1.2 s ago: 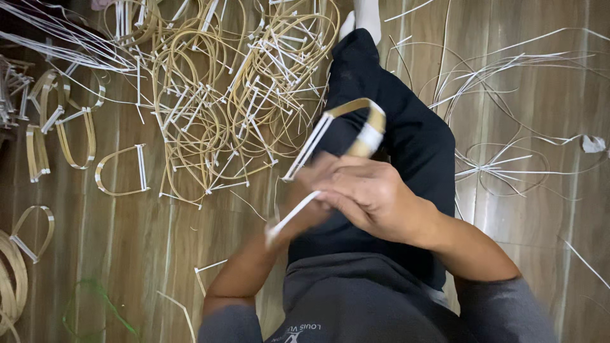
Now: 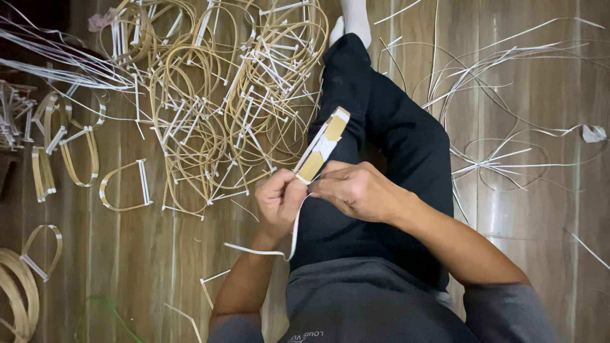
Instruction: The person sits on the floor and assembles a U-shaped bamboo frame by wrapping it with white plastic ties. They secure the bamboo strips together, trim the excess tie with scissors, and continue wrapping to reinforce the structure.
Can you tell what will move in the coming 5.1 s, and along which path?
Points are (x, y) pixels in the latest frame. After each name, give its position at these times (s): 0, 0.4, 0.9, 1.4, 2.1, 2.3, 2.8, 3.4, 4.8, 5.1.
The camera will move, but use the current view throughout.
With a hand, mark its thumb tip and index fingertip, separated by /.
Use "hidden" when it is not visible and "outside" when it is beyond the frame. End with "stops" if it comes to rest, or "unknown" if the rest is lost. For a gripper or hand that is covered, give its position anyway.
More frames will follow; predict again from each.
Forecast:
U-shaped bamboo frame with white bindings: (323, 146) (234, 103) (318, 138) (315, 141) (383, 187) (374, 173) (332, 113) (304, 132) (321, 145) (370, 174)
white plastic tie: (295, 227) (332, 172) (317, 173) (318, 186) (318, 183) (309, 170) (281, 159) (320, 219) (346, 216) (323, 181)
left hand: (298, 177)/(302, 186) (229, 137)/(237, 148) (297, 172)/(297, 178) (294, 175)/(296, 186) (332, 208)/(344, 214) (327, 201)/(336, 207) (322, 187)/(327, 187) (296, 172)/(292, 176) (309, 184)/(300, 196) (321, 208)/(328, 213)
right hand: (318, 197)/(313, 189) (371, 243)/(350, 222) (328, 192)/(326, 161) (323, 191)/(321, 193) (309, 167)/(306, 159) (305, 158)/(302, 148) (321, 190)/(317, 168) (327, 203)/(314, 191) (322, 198)/(318, 189) (321, 167)/(320, 165)

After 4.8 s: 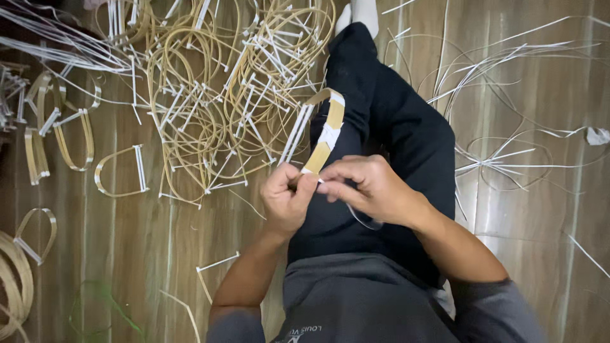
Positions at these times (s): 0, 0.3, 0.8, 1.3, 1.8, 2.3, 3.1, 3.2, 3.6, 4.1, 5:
U-shaped bamboo frame with white bindings: (328, 135) (378, 168) (369, 156) (351, 126) (300, 118) (249, 103) (357, 141) (410, 180) (375, 145) (347, 121) (277, 107)
white plastic tie: (351, 210) (329, 173) (304, 155) (314, 210) (327, 192) (317, 158) (328, 184) (329, 173) (308, 157) (314, 208) (322, 164)
left hand: (313, 175)/(304, 187) (326, 200)/(332, 206) (326, 185)/(333, 188) (325, 171)/(325, 166) (292, 163)/(291, 169) (240, 144)/(246, 155) (323, 190)/(322, 196) (338, 202)/(341, 209) (326, 184)/(335, 187) (327, 171)/(317, 155) (263, 146)/(266, 160)
right hand: (327, 190)/(323, 181) (327, 158)/(326, 156) (309, 154)/(305, 135) (317, 178)/(304, 168) (325, 185)/(315, 173) (347, 196)/(335, 175) (341, 167)/(336, 161) (327, 161)/(326, 151) (311, 157)/(311, 145) (314, 187)/(304, 178) (332, 200)/(327, 182)

